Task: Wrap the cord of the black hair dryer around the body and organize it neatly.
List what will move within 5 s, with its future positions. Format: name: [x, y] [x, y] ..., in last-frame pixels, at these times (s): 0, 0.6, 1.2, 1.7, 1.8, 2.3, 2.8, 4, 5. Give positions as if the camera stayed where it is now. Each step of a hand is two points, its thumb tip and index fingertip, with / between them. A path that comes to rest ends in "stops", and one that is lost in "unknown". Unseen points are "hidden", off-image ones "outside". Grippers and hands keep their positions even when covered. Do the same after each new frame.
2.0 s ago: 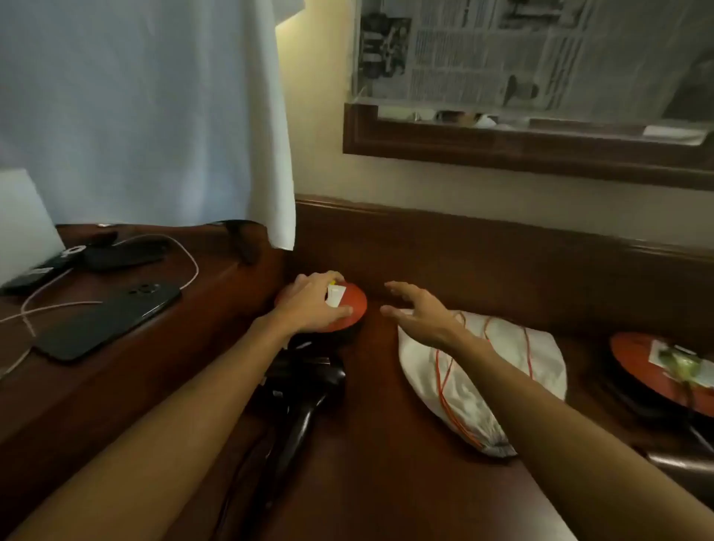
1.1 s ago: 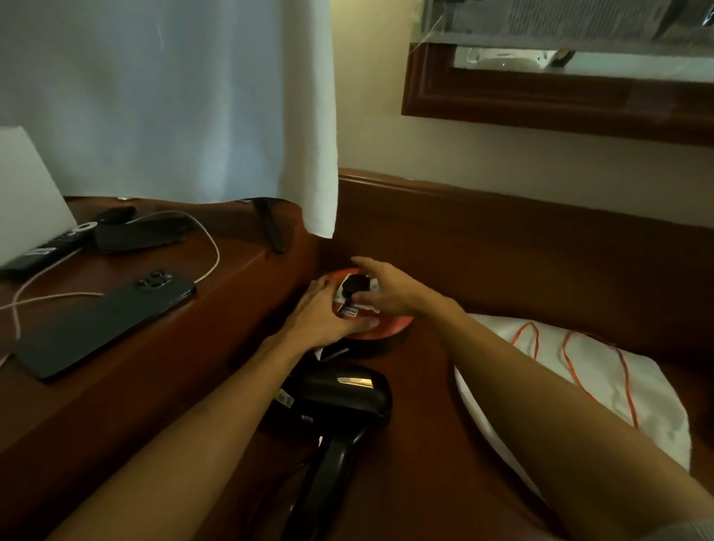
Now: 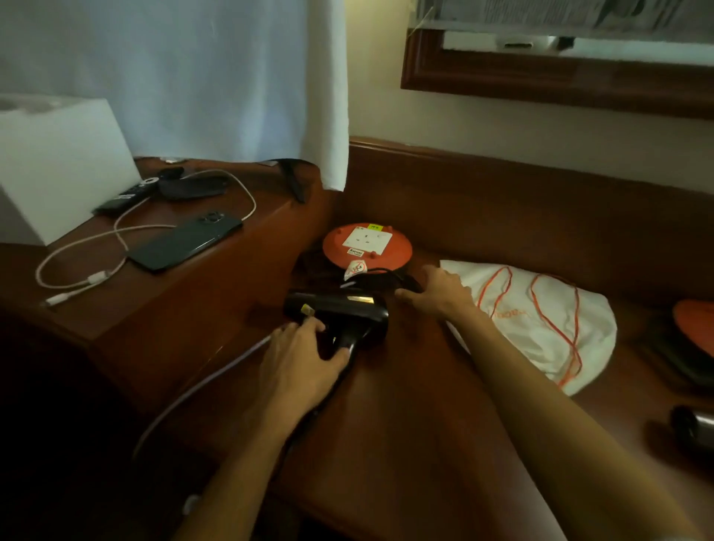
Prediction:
black hair dryer with cord: [346, 323] [354, 316] [428, 231] [450, 227] [426, 247] [399, 317] [375, 344] [358, 331] [367, 375]
left hand: [347, 346]/[323, 322] [359, 341]/[344, 318] [434, 341]/[438, 337] [430, 406]/[445, 421] [431, 357]/[435, 360] [430, 332]/[406, 301] [423, 339]/[398, 317] [381, 311]/[375, 328] [399, 352]/[388, 351]
right hand: [395, 290]/[418, 279] [391, 342]/[373, 354] [419, 252]/[418, 245] [455, 279]/[461, 241] [447, 295]/[444, 253] [437, 343]/[419, 324] [432, 367]/[414, 354] [371, 367]/[367, 374] [470, 383]/[468, 398]

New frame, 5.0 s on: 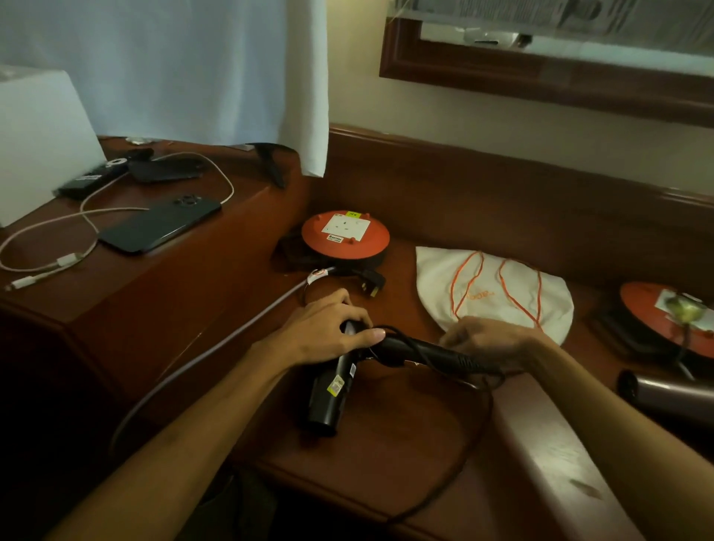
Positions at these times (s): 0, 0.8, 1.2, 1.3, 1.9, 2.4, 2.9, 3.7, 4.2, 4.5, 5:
black hair dryer with cord: [348, 357] [354, 367] [353, 366] [350, 363] [353, 356] [336, 358] [350, 376] [356, 378] [353, 369] [333, 360] [336, 379]
left hand: [381, 332]/[369, 332] [397, 356]/[379, 337] [393, 348]/[374, 335] [388, 347]/[372, 332] [380, 335]/[365, 328] [353, 344]/[354, 330] [384, 360]/[378, 345] [384, 346]/[389, 302] [374, 337]/[380, 326] [344, 333]/[356, 316] [375, 361]/[374, 325]
right hand: [446, 360]/[445, 373] [450, 314]/[457, 326] [471, 319]/[480, 323] [475, 308]/[492, 315] [393, 374]/[385, 389] [393, 360]/[404, 370] [401, 334]/[399, 344] [414, 359]/[404, 366] [416, 397]/[386, 384] [384, 380]/[362, 369] [371, 326]/[399, 322]

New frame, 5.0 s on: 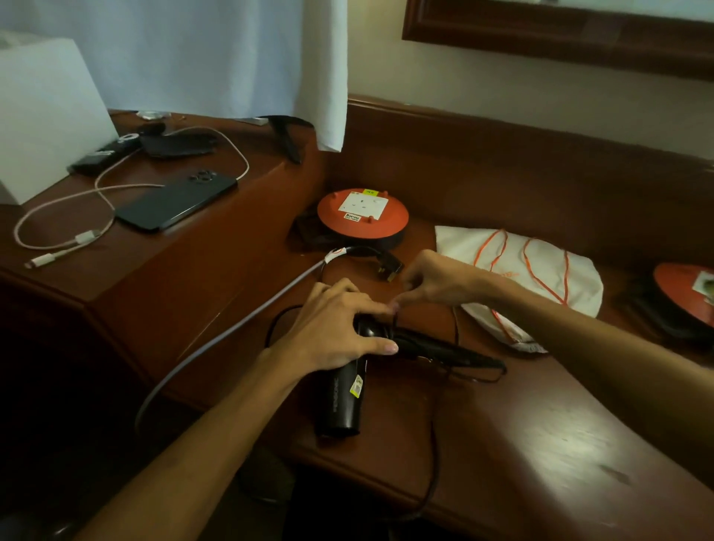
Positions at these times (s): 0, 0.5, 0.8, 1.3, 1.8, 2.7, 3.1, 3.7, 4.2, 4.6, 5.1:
black hair dryer with cord: [357, 361] [358, 361] [358, 353] [346, 346] [345, 359] [341, 352] [346, 366] [356, 353] [365, 342] [371, 396] [379, 413]
left hand: [398, 344]/[396, 307] [398, 338]/[392, 318] [392, 324]/[388, 301] [390, 321]/[380, 305] [386, 345]/[381, 291] [364, 304]/[375, 299] [376, 332]/[401, 312] [392, 341]/[399, 299] [402, 337]/[404, 294] [426, 397]/[424, 353] [447, 400]/[420, 375]
right hand: [392, 308]/[421, 304] [404, 314]/[411, 323] [428, 295]/[470, 304] [401, 362]/[390, 360] [383, 316]/[402, 312] [432, 354]/[407, 355] [395, 373]/[383, 376] [440, 370]/[429, 369] [435, 386]/[405, 366] [435, 367]/[448, 378] [449, 369]/[453, 383]

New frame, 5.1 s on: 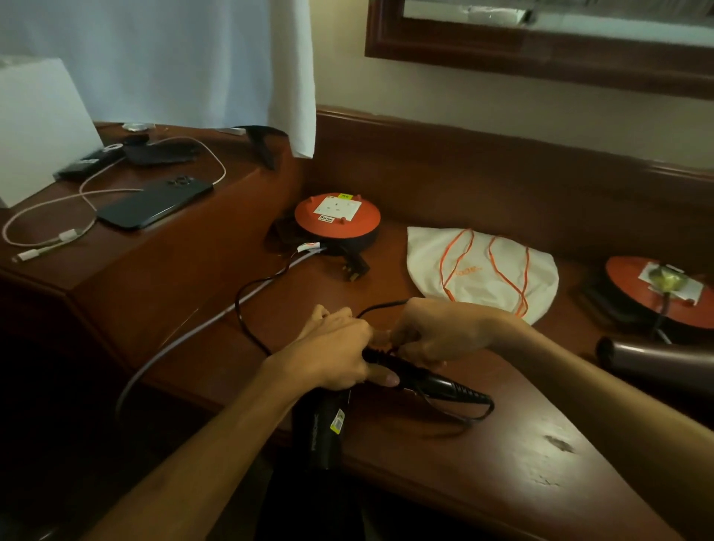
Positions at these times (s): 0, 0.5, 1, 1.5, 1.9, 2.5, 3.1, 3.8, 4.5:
black hair dryer with cord: [340, 390] [335, 381] [336, 355] [331, 360] [323, 370] [322, 377] [318, 364] [309, 373] [310, 367]
left hand: [401, 376]/[379, 356] [392, 364]/[376, 349] [374, 324]/[368, 304] [373, 320]/[365, 318] [373, 331]/[373, 326] [378, 368]/[386, 330] [360, 355]/[363, 330] [339, 358]/[348, 334] [361, 346]/[356, 324]
right hand: [405, 350]/[409, 362] [419, 309]/[441, 306] [408, 353]/[391, 339] [405, 371]/[388, 361] [418, 392]/[432, 402] [376, 364]/[363, 369] [405, 422]/[377, 402] [378, 363]/[383, 368] [374, 333]/[385, 342]

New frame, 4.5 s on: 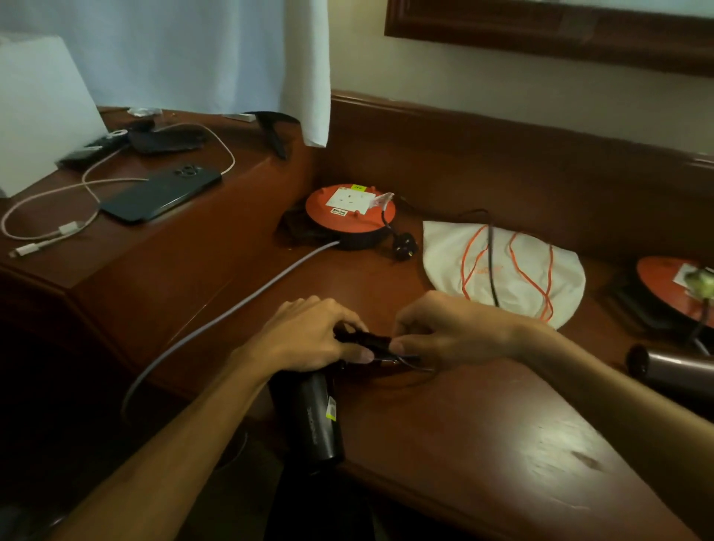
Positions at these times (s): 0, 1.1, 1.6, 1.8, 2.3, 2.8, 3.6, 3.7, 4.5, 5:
black hair dryer with cord: [324, 374] [315, 378] [316, 363] [313, 357] [309, 363] [311, 370] [321, 353] [320, 350] [321, 364] [320, 358]
white bag with orange drawstrings: [504, 272] [504, 272] [504, 272] [504, 272] [504, 272] [504, 272] [501, 283] [504, 288] [504, 270] [496, 269]
left hand: [377, 353]/[371, 328] [376, 369]/[360, 333] [373, 323]/[370, 311] [362, 318]/[359, 311] [354, 338]/[354, 313] [371, 367]/[362, 323] [371, 322]/[373, 291] [367, 326]/[368, 296] [380, 345]/[366, 307] [382, 317]/[380, 309]
right hand: [392, 340]/[403, 349] [365, 340]/[376, 338] [386, 323]/[382, 335] [380, 347]/[363, 339] [368, 356]/[360, 340] [366, 330]/[372, 330] [393, 331]/[370, 328] [398, 338]/[364, 324] [369, 312]/[393, 314] [370, 305]/[388, 315]

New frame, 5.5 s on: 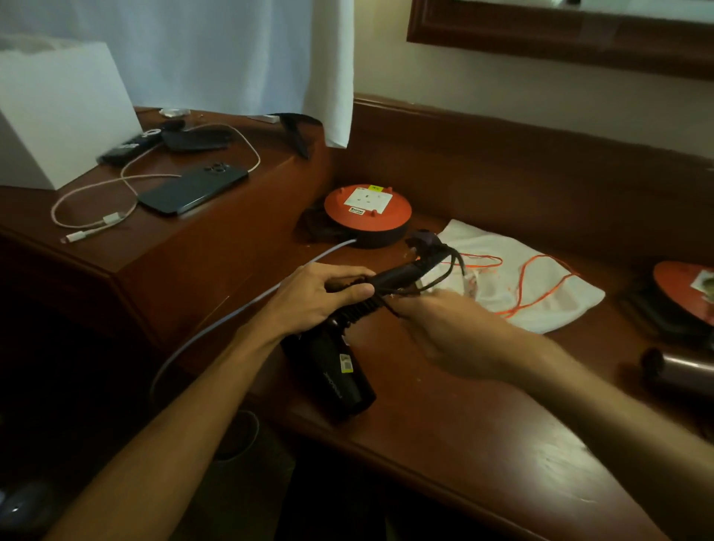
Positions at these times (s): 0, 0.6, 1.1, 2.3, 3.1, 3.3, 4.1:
black hair dryer with cord: [332, 329] [336, 334] [340, 333] [364, 345] [357, 339] [366, 344] [378, 346]
white bag with orange drawstrings: [511, 279] [506, 276] [501, 274] [494, 272] stops
left hand: [375, 289]/[375, 273] [382, 296]/[378, 283] [365, 297]/[374, 284] [415, 305]/[409, 290] [406, 294]/[394, 293] [416, 297]/[399, 291] [424, 303]/[404, 288]
right hand: [403, 316]/[397, 321] [403, 313]/[405, 316] [391, 316]/[424, 338] [427, 323]/[426, 333] [472, 336]/[457, 346] [437, 331]/[404, 363] [462, 303]/[466, 280]

